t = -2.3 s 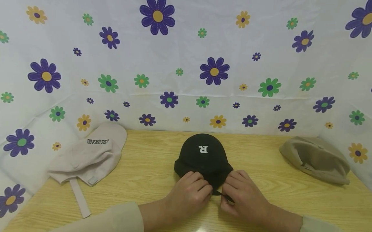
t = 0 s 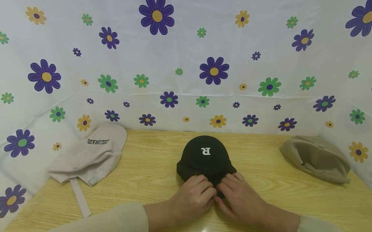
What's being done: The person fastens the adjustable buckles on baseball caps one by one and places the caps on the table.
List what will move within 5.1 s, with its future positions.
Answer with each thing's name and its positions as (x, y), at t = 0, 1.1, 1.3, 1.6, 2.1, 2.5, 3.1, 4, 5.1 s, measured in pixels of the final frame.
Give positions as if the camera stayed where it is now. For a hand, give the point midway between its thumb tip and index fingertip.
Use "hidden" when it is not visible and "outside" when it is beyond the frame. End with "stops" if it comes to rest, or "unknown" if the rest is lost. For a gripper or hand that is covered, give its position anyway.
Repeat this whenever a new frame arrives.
black cap with white R: (206, 162) (205, 161) (205, 161) (204, 161) (206, 162) (207, 162) (214, 162) (238, 158) (264, 154)
left hand: (206, 188) (207, 186) (204, 187) (199, 188) (188, 188) (181, 185) (162, 177) (137, 171) (99, 163)
right hand: (208, 189) (208, 185) (207, 185) (207, 185) (210, 186) (212, 186) (223, 182) (245, 179) (269, 175)

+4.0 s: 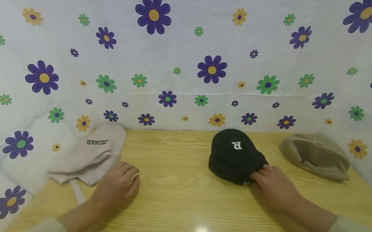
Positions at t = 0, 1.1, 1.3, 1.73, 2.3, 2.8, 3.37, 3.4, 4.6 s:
black cap with white R: (237, 157) (262, 152) stops
light beige COLORADO cap: (91, 155) (91, 155) (91, 155) (92, 155) (92, 156) (102, 159) (115, 160) (116, 160) (147, 164)
left hand: (136, 171) (98, 164) (93, 161) (89, 160) (90, 162) (103, 165) (117, 167) (118, 167) (151, 173)
right hand: (243, 178) (268, 173) (269, 173) (270, 175) (271, 178) (266, 180) (259, 182) (259, 182) (240, 181)

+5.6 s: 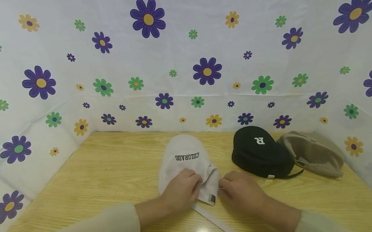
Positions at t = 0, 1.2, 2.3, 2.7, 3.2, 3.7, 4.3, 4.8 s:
left hand: (193, 179) (173, 182) (206, 217) (207, 226) (198, 226) (194, 222) (196, 214) (196, 204)
right hand: (213, 186) (207, 194) (204, 195) (207, 198) (204, 195) (200, 190) stops

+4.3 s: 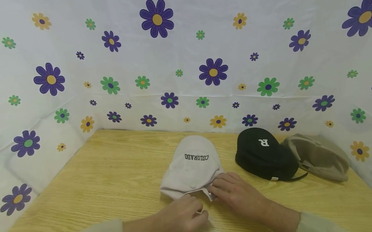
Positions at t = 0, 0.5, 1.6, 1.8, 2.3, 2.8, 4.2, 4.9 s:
left hand: (200, 212) (200, 202) (196, 195) (195, 195) (194, 195) (197, 196) stops

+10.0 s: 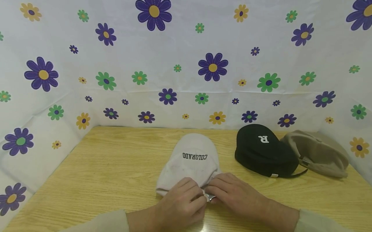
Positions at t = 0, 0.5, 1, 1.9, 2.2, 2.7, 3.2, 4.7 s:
left hand: (196, 197) (195, 197) (195, 198) (197, 196) (181, 194) (191, 198) (195, 197) (195, 195)

